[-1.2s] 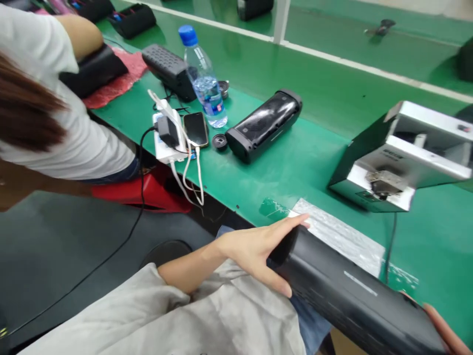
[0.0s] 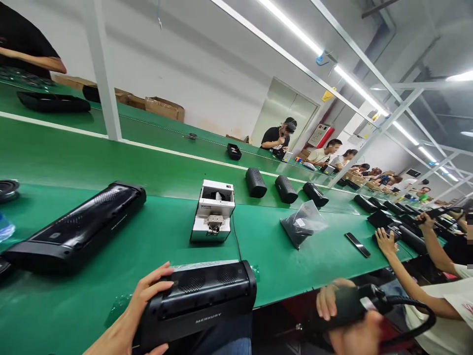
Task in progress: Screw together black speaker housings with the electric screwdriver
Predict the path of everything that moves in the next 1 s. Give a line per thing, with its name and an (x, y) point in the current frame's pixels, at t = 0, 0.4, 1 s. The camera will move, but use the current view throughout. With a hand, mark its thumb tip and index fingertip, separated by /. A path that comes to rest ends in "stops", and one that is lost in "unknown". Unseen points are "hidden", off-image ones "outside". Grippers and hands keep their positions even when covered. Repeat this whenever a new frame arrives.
black speaker housing: (198, 301) (199, 294) (213, 288)
black electric screwdriver: (349, 305) (357, 279) (249, 197)
left hand: (158, 329)/(167, 282) (155, 320)/(173, 277) (174, 343)/(169, 257)
right hand: (360, 308)/(329, 287) (402, 296)/(352, 259) (250, 182)/(258, 184)

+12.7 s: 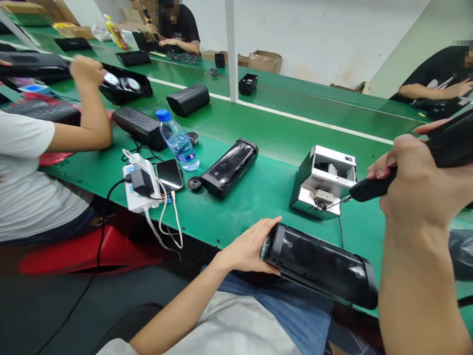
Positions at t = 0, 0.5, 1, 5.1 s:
black speaker housing: (320, 265) (317, 265) (309, 260) (316, 264)
black electric screwdriver: (421, 158) (472, 185) outside outside
left hand: (280, 278)/(283, 218) (279, 278)/(284, 222) (269, 264)/(279, 221) (278, 280)/(283, 218)

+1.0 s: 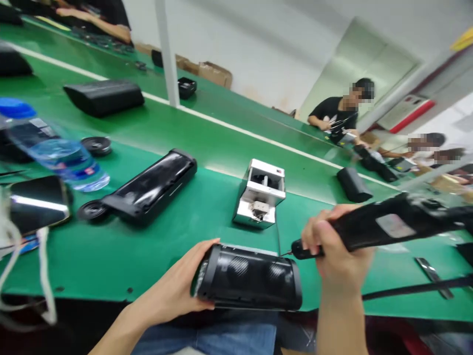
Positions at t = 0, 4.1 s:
black electric screwdriver: (370, 225) (339, 172)
left hand: (207, 297)/(219, 242) (215, 315)/(221, 238)
right hand: (313, 219)/(329, 220) (311, 159)/(322, 162)

